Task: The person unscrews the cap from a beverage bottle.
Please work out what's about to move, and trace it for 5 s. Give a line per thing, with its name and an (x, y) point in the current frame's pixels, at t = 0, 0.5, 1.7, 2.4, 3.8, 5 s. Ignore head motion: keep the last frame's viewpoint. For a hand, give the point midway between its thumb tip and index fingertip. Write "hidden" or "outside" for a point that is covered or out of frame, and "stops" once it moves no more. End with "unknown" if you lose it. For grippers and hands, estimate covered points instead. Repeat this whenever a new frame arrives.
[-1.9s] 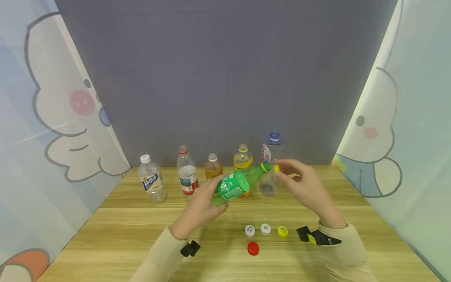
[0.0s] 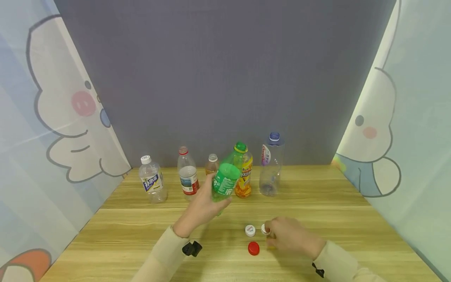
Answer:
green Sprite bottle: (228, 177) (236, 185) (272, 182) (295, 173) (301, 168) (301, 167)
white bottle cap: (146, 159) (146, 159) (146, 159) (146, 159) (145, 159) (156, 151)
left hand: (224, 188) (234, 197) (191, 183) (146, 168) (145, 173) (155, 166)
right hand: (267, 246) (250, 193) (273, 180) (301, 168) (306, 163) (306, 176)

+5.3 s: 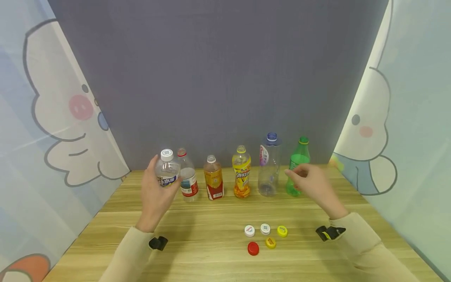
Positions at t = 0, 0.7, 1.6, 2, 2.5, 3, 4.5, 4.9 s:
clear bottle with blue and yellow label: (168, 179) (201, 189) (219, 199) (225, 205) stops
white bottle cap: (166, 154) (203, 164) (231, 177) (240, 188) (244, 192) stops
left hand: (165, 169) (204, 181) (225, 195) (230, 203) (233, 207) stops
right hand: (291, 176) (262, 181) (243, 182) (241, 187) (240, 194) stops

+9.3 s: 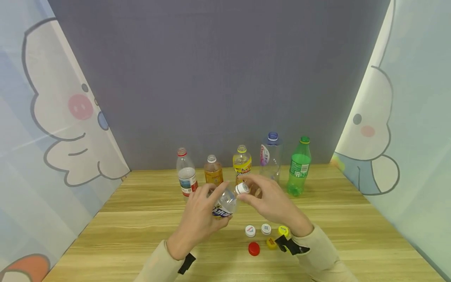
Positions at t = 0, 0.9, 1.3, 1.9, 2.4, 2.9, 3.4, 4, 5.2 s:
clear bottle with blue and yellow label: (223, 208) (224, 208) (224, 209) (224, 209) (224, 209) (223, 208) (223, 208) (223, 208) (184, 191)
white bottle cap: (242, 188) (243, 190) (243, 191) (243, 190) (243, 190) (243, 189) (243, 190) (248, 186) (265, 204)
left hand: (229, 205) (230, 207) (230, 206) (231, 206) (230, 206) (230, 205) (230, 206) (229, 205) (187, 187)
right hand: (237, 190) (240, 195) (240, 195) (237, 192) (240, 196) (241, 193) (238, 194) (244, 191) (263, 209)

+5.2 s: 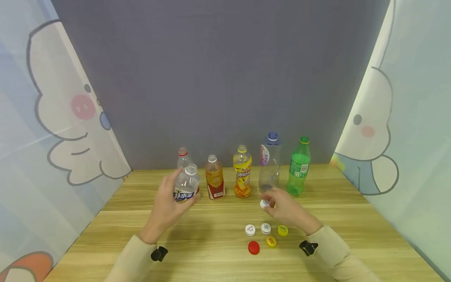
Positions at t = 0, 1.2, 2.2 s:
clear bottle with blue and yellow label: (185, 190) (166, 181) (164, 177)
white bottle cap: (265, 204) (278, 219) (277, 219)
left hand: (187, 186) (166, 175) (159, 169)
right hand: (263, 208) (279, 226) (278, 226)

